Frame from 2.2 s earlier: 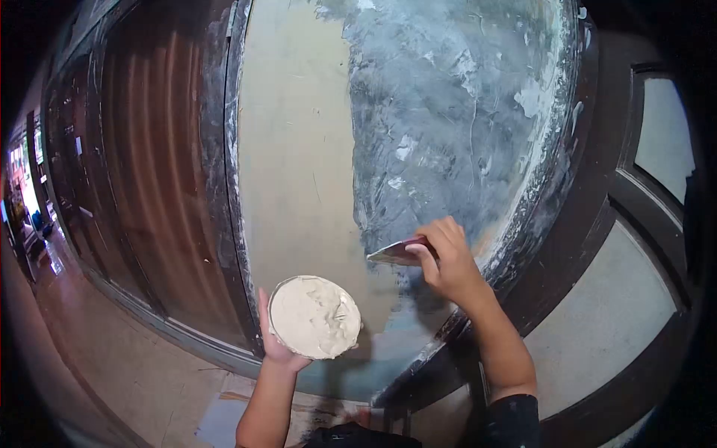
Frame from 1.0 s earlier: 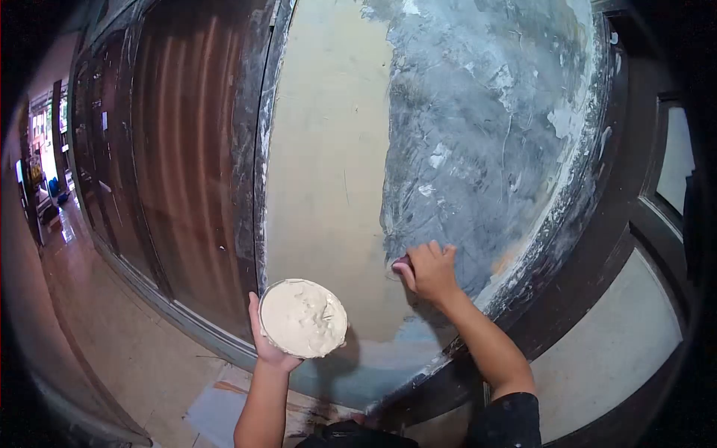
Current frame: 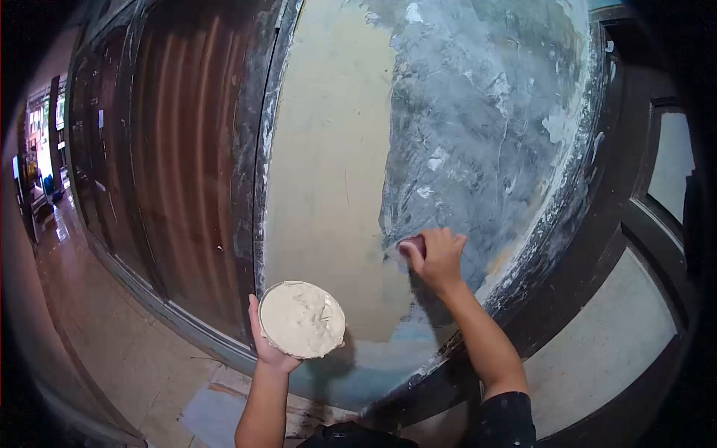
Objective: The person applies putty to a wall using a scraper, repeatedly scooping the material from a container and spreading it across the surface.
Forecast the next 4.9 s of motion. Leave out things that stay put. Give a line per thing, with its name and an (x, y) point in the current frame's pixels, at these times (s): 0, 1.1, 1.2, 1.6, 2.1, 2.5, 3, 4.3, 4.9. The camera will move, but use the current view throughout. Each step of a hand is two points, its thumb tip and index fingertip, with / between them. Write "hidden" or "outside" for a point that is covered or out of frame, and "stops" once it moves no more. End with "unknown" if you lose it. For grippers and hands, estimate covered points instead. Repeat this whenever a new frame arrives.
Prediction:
round tub of cream putty: (301, 319) (309, 294) (306, 294) (306, 280) (314, 287) (283, 290) (276, 292) (266, 294) (265, 293)
red putty scraper: (408, 250) (374, 254) (375, 246) (368, 231) (385, 219) (407, 253) (413, 236) (400, 249) (393, 262)
left hand: (249, 295)/(307, 285) (244, 264)/(310, 250) (237, 262)/(307, 251) (246, 240)/(318, 238) (261, 246)/(325, 247) (229, 255)/(297, 255) (224, 258)/(291, 258) (218, 261)/(280, 262) (219, 260)/(281, 260)
right hand: (404, 245)/(417, 243) (393, 277)/(381, 272) (386, 274)/(378, 265) (380, 261)/(368, 248) (406, 241)/(396, 223) (402, 251)/(415, 237) (405, 236)/(423, 227) (393, 248)/(408, 240) (387, 258)/(404, 249)

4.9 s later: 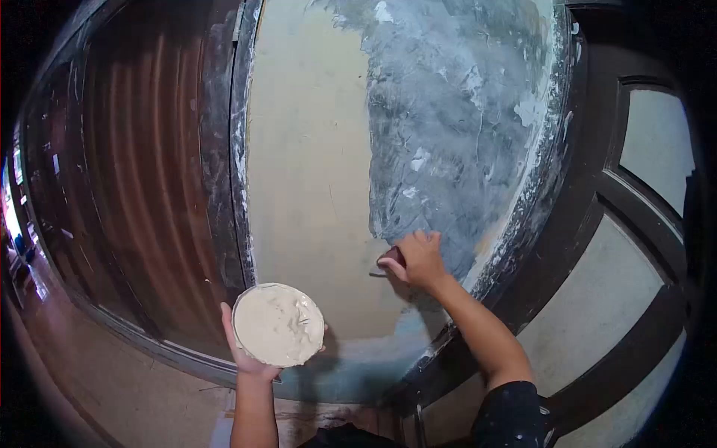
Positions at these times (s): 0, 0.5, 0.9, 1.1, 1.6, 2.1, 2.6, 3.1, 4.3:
round tub of cream putty: (278, 325) (283, 323) (285, 324) (285, 326) (289, 327) (294, 329) (301, 331) (301, 329) (309, 320)
red putty scraper: (389, 263) (402, 235) (417, 231) (402, 269) (417, 239) (415, 240) (364, 260) (354, 298) (398, 229)
left hand: (223, 303)/(285, 288) (223, 303)/(288, 287) (226, 303)/(291, 287) (228, 305)/(294, 289) (232, 306)/(298, 292) (236, 308)/(302, 294) (243, 307)/(306, 294) (243, 304)/(304, 292) (252, 299)/(309, 286)
right hand: (381, 260)/(397, 248) (393, 233)/(411, 225) (406, 231)/(426, 221) (396, 271)/(410, 256) (406, 239)/(425, 229) (413, 230)/(430, 223) (376, 260)/(378, 248) (362, 323)/(343, 318) (404, 221)/(405, 212)

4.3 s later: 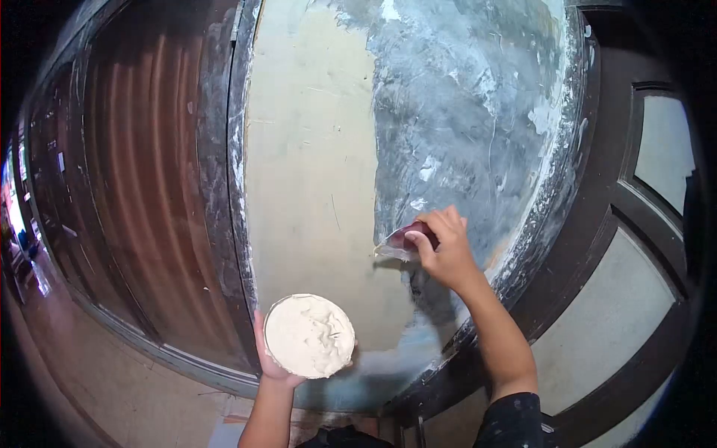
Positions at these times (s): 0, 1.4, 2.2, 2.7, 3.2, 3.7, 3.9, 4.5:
round tub of cream putty: (309, 336) (291, 343) (289, 349) (284, 352) (312, 368) (300, 361) (302, 357) (309, 352)
red putty scraper: (404, 243) (394, 235) (418, 211) (392, 250) (373, 283) (361, 309) (359, 317) (352, 319)
left hand: (250, 313)/(310, 300) (231, 325)/(288, 308) (232, 328)/(292, 314) (223, 331)/(289, 314) (244, 338)/(297, 326) (233, 331)/(290, 316) (237, 326)/(294, 311) (247, 321)/(308, 309)
right hand: (411, 235)/(412, 226) (390, 231)/(405, 220) (413, 201)/(430, 197) (385, 243)/(403, 227) (358, 263)/(379, 254) (377, 342)/(373, 343) (374, 357)/(369, 355) (366, 361)/(360, 357)

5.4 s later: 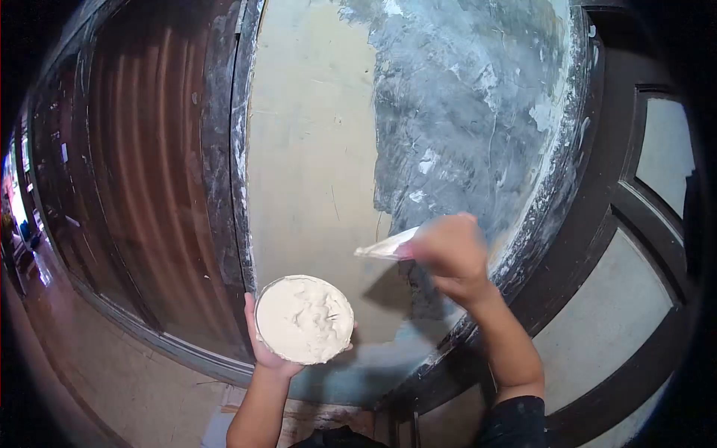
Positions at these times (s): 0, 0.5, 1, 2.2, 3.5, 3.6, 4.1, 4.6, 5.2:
round tub of cream putty: (305, 319) (302, 323) (287, 326) (276, 330) (278, 334) (275, 336) stops
red putty scraper: (392, 246) (402, 233) (399, 235) (398, 216) (403, 234) (390, 261) (390, 235) (410, 212) (402, 247)
left hand: (243, 293)/(315, 281) (240, 301)/(309, 286) (226, 305)/(296, 287) (214, 309)/(285, 292) (218, 313)/(286, 297) (216, 315)/(282, 297) (211, 317)/(278, 300) (210, 318)/(278, 301) (216, 316)/(283, 303)
right hand: (420, 260)/(418, 247) (400, 231)/(412, 217) (396, 230)/(409, 215) (390, 215)/(405, 205) (399, 225)/(415, 216) (386, 251)/(401, 240) (383, 235)/(399, 229) (400, 208)/(418, 203) (399, 244)/(412, 228)

